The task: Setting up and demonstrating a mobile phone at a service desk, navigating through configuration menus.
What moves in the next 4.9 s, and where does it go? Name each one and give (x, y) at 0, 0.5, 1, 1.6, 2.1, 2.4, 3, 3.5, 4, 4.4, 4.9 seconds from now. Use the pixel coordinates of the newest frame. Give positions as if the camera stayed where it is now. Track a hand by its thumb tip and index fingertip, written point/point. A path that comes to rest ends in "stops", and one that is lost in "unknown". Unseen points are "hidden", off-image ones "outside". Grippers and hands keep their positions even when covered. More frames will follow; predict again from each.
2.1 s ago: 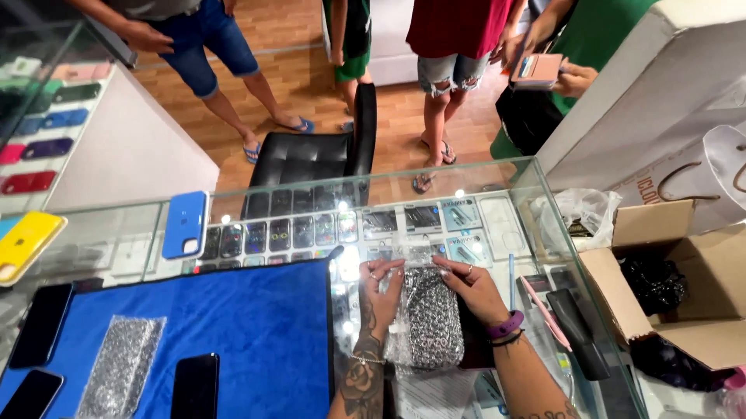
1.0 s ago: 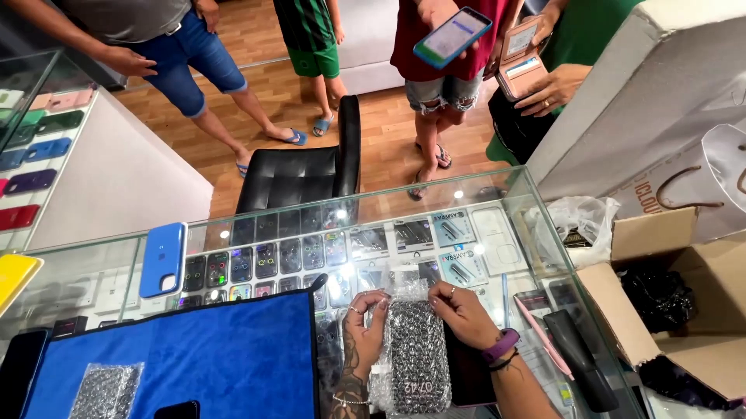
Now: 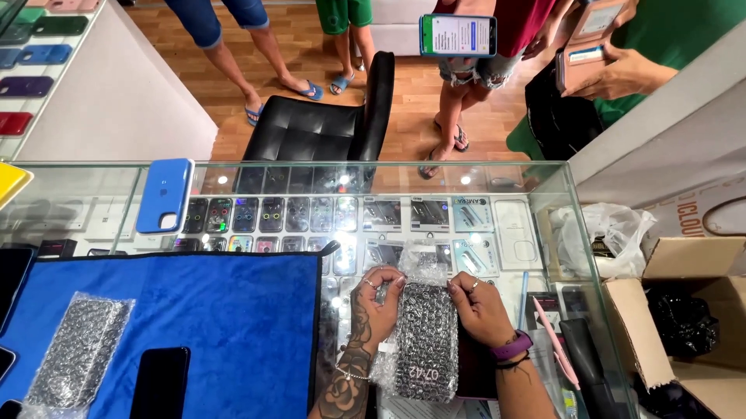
black smartphone: (160, 386) (160, 386) (160, 386) (160, 386) (160, 386) (179, 383) (209, 373) (235, 286) (250, 272) (256, 272) (262, 272)
left hand: (400, 278)/(404, 281) (400, 273)/(401, 278) (332, 382)/(332, 361) outside outside outside outside/(147, 400) (181, 368)/(141, 313) (205, 339)/(177, 283) (195, 335)/(182, 285) (205, 330)/(193, 283)
right hand: (452, 286)/(456, 302) (449, 281)/(459, 304) (454, 281)/(454, 290) (483, 263)/(495, 241) (314, 244)/(322, 219) (237, 357)/(228, 319) (270, 365)/(282, 378) (201, 318)/(212, 280) (215, 319)/(230, 258) (223, 324)/(236, 254) (232, 303)/(237, 250)

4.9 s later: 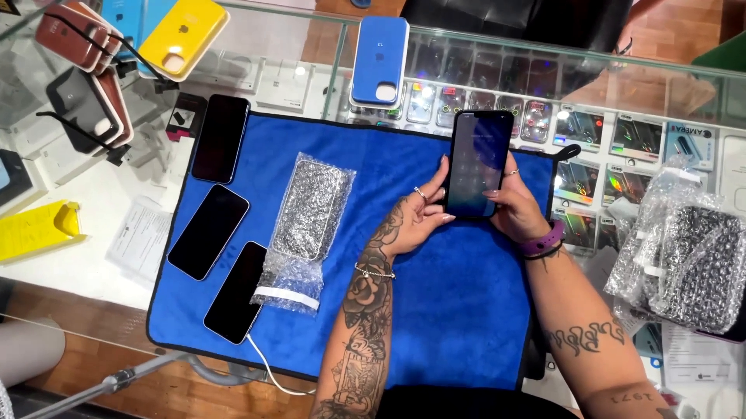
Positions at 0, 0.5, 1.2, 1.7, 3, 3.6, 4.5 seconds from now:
black smartphone: (479, 164) (480, 163) (480, 165) (480, 165) (492, 168) (500, 157) (500, 151)
left hand: (448, 212)/(443, 161) (457, 214)/(449, 160) (457, 216)/(447, 160) (460, 217)/(449, 160) (494, 222)/(471, 159) (506, 207)/(483, 143) (500, 197)/(475, 130)
right hand: (486, 190)/(493, 133) (475, 196)/(490, 139) (472, 192)/(489, 141) (485, 206)/(491, 141) (517, 166)/(505, 143) (512, 163)/(507, 134) (500, 179)/(505, 143)

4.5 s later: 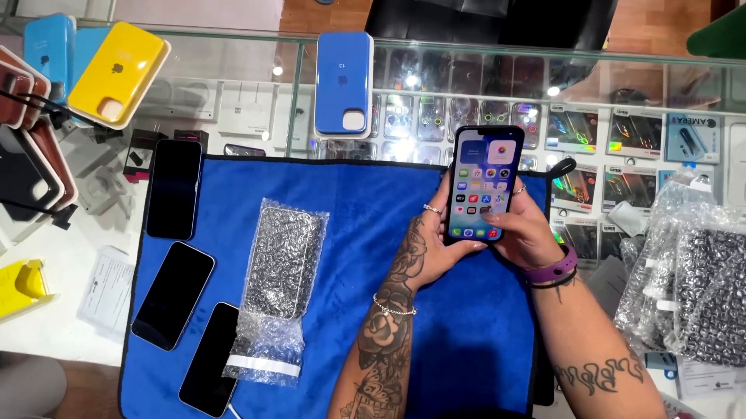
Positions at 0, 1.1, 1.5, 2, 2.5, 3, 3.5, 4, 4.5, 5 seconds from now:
black smartphone: (484, 184) (491, 188) (491, 193) (547, 202) (522, 198) (424, 257) (467, 318) stops
white charging cable: (234, 412) (234, 412) (234, 412) (234, 412) (234, 412) (234, 412) (234, 412) outside outside outside
left hand: (487, 243)/(453, 164) (487, 244)/(473, 172) (485, 248)/(470, 174) (508, 259)/(528, 251) (491, 329)/(504, 313) outside (411, 360)/(410, 359) (399, 351)/(398, 346) (386, 381)/(389, 373) (414, 380)/(414, 374)
right hand: (486, 215)/(489, 174) (491, 216)/(499, 167) (498, 207)/(500, 164) (606, 229)/(508, 154) (559, 221)/(486, 192) (413, 334)/(420, 270) outside (446, 388)/(451, 370) (427, 352)/(421, 338) outside/(382, 398)

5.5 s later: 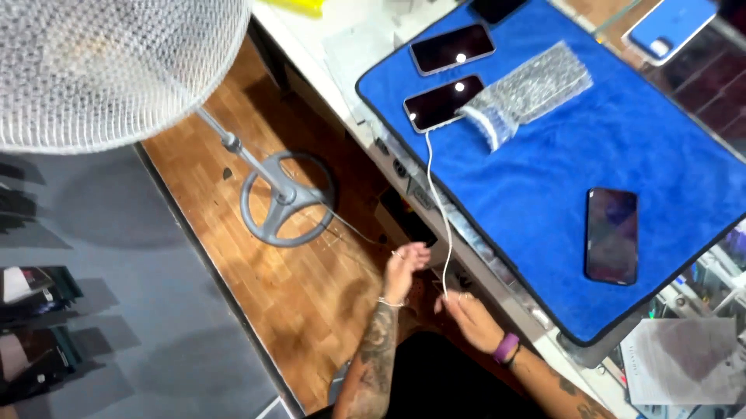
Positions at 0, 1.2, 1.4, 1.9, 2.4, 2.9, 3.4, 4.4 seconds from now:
black smartphone: (611, 235) (600, 236) (607, 224) (598, 197) (608, 191) (708, 146) (644, 156) (648, 166)
white charging cable: (445, 227) (678, 218) (714, 179) (691, 134) (669, 171) (712, 160) outside outside
left hand: (417, 249)/(426, 244) (553, 249)/(569, 237) (584, 238)/(583, 228) (584, 213)/(582, 209) (590, 214)/(576, 207) (670, 179)/(673, 157) (685, 170)/(682, 110) (678, 160)/(676, 110)
right hand: (446, 294)/(436, 309) (590, 243)/(662, 210) (640, 212)/(651, 209) (634, 179)/(633, 178) (644, 176)/(654, 169) outside (639, 170)/(695, 125) (662, 151)/(698, 122)

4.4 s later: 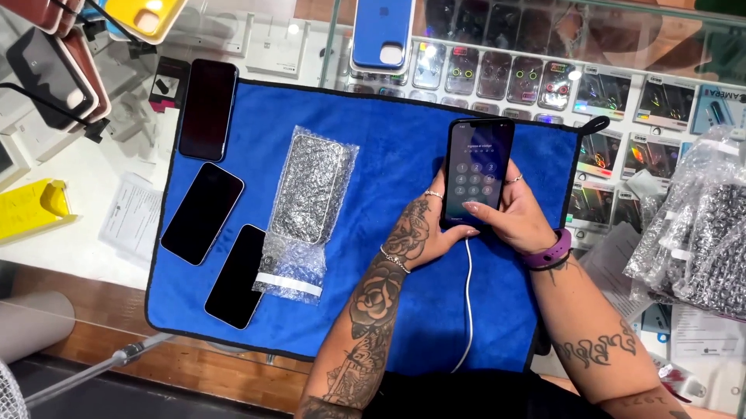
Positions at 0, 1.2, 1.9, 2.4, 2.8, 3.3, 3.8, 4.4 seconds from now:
right hand: (468, 206)/(480, 151) (475, 203)/(484, 147) (489, 205)/(485, 153) (497, 198)/(487, 153) (488, 205)/(484, 154) (480, 197)/(483, 163) (474, 206)/(481, 161) (490, 205)/(485, 155)

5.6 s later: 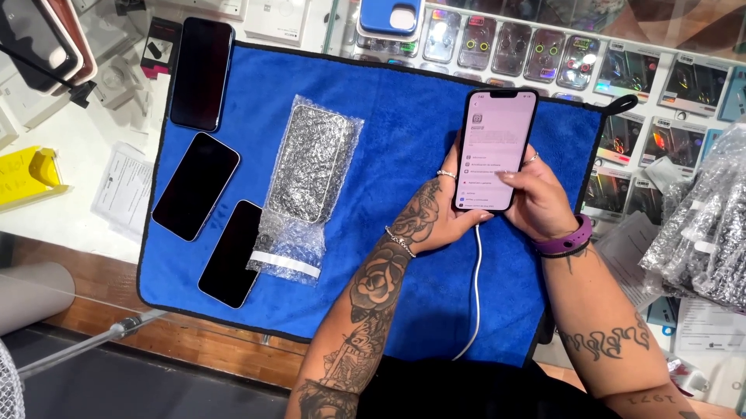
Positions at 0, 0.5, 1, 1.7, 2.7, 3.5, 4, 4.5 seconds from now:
right hand: (505, 172)/(501, 142) (517, 157)/(503, 140) (508, 160)/(500, 148) (502, 182)/(498, 145) (487, 192)/(496, 145) (508, 198)/(496, 136) (488, 201)/(506, 119) (508, 194)/(501, 126)

